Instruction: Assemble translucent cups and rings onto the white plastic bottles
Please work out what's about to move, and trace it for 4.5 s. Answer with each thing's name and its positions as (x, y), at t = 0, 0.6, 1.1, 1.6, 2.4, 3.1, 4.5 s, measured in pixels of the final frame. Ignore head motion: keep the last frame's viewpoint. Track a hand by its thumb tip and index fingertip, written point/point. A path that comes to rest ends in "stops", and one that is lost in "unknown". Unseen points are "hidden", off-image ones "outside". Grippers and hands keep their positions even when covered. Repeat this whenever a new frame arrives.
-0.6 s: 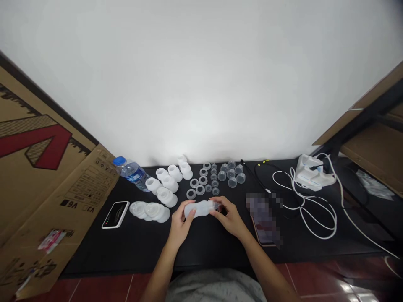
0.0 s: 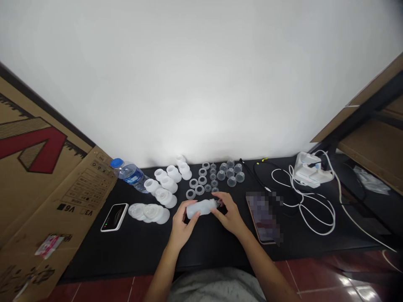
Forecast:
translucent cup cap: (231, 181) (231, 187) (228, 194) (224, 195) (228, 205) (220, 206) (228, 200)
left hand: (197, 211)/(195, 203) (203, 214)/(200, 204) (200, 210)/(196, 199) (193, 206)/(187, 196) (191, 207)/(187, 199) stops
right hand: (214, 207)/(213, 194) (227, 192)/(231, 179) (226, 193)/(227, 189) (229, 190)/(229, 190) (227, 193)/(226, 197) (210, 212)/(209, 199) (230, 193)/(228, 191)

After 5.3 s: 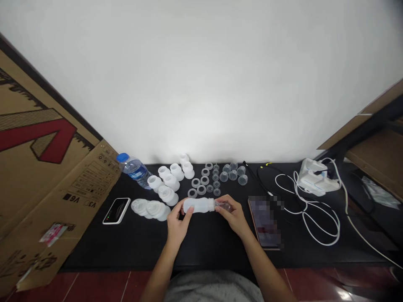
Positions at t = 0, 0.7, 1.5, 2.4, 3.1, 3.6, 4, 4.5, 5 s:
white plastic bottle with nipple: (198, 205) (199, 205) (201, 204) (203, 206) (203, 208) (203, 208) (209, 213) (193, 212) (179, 204)
translucent cup cap: (224, 206) (228, 199) (221, 203) (220, 207) (220, 208) (220, 207) (226, 207) (193, 208) (175, 200)
left hand: (191, 206)/(189, 200) (192, 206)/(188, 200) (195, 208)/(189, 196) (198, 210)/(194, 199) (199, 211)/(194, 203) (200, 212)/(194, 203) (207, 219)/(206, 207) (198, 216)/(193, 214) (185, 209)/(180, 207)
right hand: (216, 207)/(215, 204) (230, 196)/(229, 188) (215, 208)/(216, 195) (214, 212)/(215, 197) (215, 215)/(215, 200) (214, 209)/(216, 200) (215, 210)/(220, 198) (212, 209)/(211, 206) (219, 203)/(215, 199)

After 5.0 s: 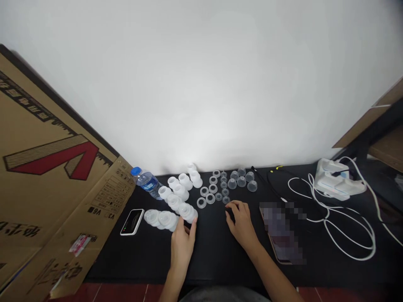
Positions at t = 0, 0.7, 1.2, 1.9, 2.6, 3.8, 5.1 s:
clear silicone nipple: (226, 200) (226, 200) (225, 202) (224, 209) (221, 211) (222, 211) (220, 214)
translucent screw ring: (201, 203) (201, 203) (201, 203) (202, 201) (207, 209) (218, 210) (222, 214)
left hand: (195, 219)/(190, 217) (197, 234)/(196, 237) (207, 223)/(206, 213) (207, 209)/(206, 195) (209, 213)/(208, 201) (217, 216)/(217, 207) (216, 215)/(219, 215)
right hand: (229, 212)/(224, 207) (227, 212)/(223, 203) (226, 214)/(221, 203) (228, 213)/(224, 204) (227, 211)/(224, 208) (227, 213)/(224, 210) (222, 220)/(219, 208)

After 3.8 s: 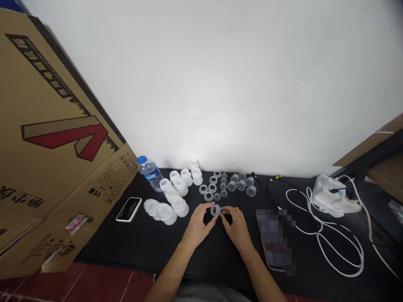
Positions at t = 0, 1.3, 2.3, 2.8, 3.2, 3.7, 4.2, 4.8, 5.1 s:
white plastic bottle: (197, 176) (197, 176) (197, 176) (197, 176) (197, 176) (196, 175) (200, 186) (205, 202) (205, 205)
left hand: (214, 215)/(215, 206) (213, 214)/(216, 215) (211, 211)/(212, 213) (211, 210)/(213, 212) (209, 209)/(211, 200) (209, 188)/(207, 178) (207, 193)/(207, 185) (210, 207)/(205, 194) (212, 209)/(206, 200)
right hand: (224, 214)/(222, 210) (218, 220)/(217, 207) (219, 219)/(219, 208) (219, 219)/(218, 208) (219, 218)/(220, 207) (219, 217)/(220, 207) (221, 218)/(220, 207) (220, 216)/(221, 206) (221, 213)/(220, 206)

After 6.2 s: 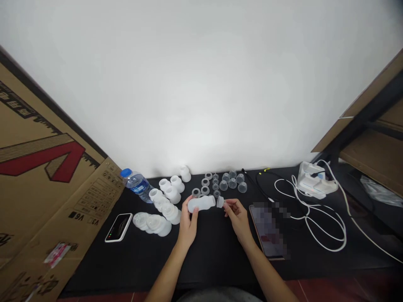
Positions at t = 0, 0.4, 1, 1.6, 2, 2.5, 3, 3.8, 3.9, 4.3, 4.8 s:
clear silicone nipple: (224, 203) (221, 204) (220, 208) (223, 212) stops
translucent screw ring: (220, 202) (216, 205) (215, 207) (218, 211) stops
white plastic bottle: (201, 203) (201, 206) (201, 207) (203, 210) (203, 210) (203, 209) (203, 210) stops
left hand: (195, 207)/(191, 196) (194, 208)/(191, 198) (194, 208)/(193, 199) (196, 211)/(196, 200) (196, 211)/(196, 201) (195, 210)/(195, 200) (196, 211)/(195, 200) (198, 212)/(198, 203) (199, 213)/(199, 204) (203, 218)/(202, 208) (200, 214)/(200, 205)
right hand: (225, 203)/(225, 203) (221, 207)/(221, 203) (219, 208)/(218, 207) (225, 204)/(224, 221) (222, 207)/(223, 216) (222, 208)/(221, 211) (221, 208)/(222, 215) (223, 207)/(225, 221) stops

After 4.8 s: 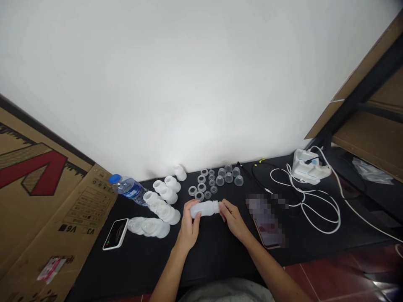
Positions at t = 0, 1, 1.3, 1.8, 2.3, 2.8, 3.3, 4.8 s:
clear silicone nipple: (220, 206) (223, 203) (218, 199) (202, 193) (204, 191) (210, 193) (212, 193) (211, 190)
translucent screw ring: (216, 206) (218, 205) (213, 204) (201, 197) (202, 197) (207, 197) stops
translucent cup cap: (220, 180) (220, 180) (220, 180) (220, 180) (220, 183) (220, 192) (215, 200) (209, 192)
left hand: (197, 212)/(197, 203) (201, 214)/(203, 207) (208, 218)/(205, 204) (200, 211)/(194, 197) (201, 209)/(195, 200) (203, 210)/(198, 201) (201, 208)/(200, 201) (200, 209)/(198, 201)
right hand: (220, 202)/(224, 216) (216, 205)/(216, 203) (214, 210)/(210, 200) (212, 206)/(210, 200) (220, 186)/(218, 179) (218, 188)/(221, 188) (222, 183)/(219, 187) (212, 189)/(208, 187)

